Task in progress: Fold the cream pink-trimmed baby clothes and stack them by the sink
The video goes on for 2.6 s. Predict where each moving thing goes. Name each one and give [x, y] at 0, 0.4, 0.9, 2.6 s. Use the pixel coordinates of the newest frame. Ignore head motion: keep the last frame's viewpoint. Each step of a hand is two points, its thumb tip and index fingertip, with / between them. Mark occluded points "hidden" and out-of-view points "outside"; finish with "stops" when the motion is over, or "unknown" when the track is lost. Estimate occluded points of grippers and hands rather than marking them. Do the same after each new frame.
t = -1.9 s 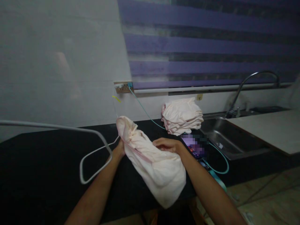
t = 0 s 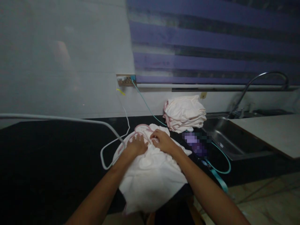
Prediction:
cream long-sleeved baby top with pink trim: [151, 170] [147, 171] [151, 183] [151, 187]
right hand: [153, 141]/[150, 140] [152, 166]/[151, 150] [176, 166]/[177, 161] [159, 163]/[159, 153]

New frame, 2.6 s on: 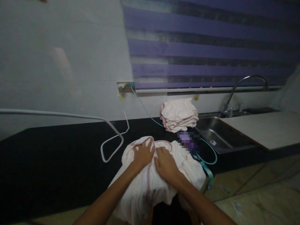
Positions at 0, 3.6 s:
cream long-sleeved baby top with pink trim: [150, 178] [143, 172]
left hand: [153, 147]/[152, 140] [118, 161]/[117, 156]
right hand: [157, 158]/[157, 151] [159, 134]/[156, 130]

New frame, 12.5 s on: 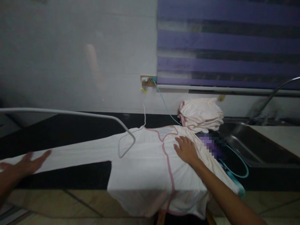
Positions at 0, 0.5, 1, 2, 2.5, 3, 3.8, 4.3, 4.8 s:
cream long-sleeved baby top with pink trim: [164, 170] [164, 167] [164, 166] [163, 165] [161, 163] [161, 159] [160, 162] [164, 164] [164, 167]
right hand: [175, 145]/[176, 139] [174, 145]/[176, 137] [221, 166]/[219, 166] [299, 161]/outside unknown

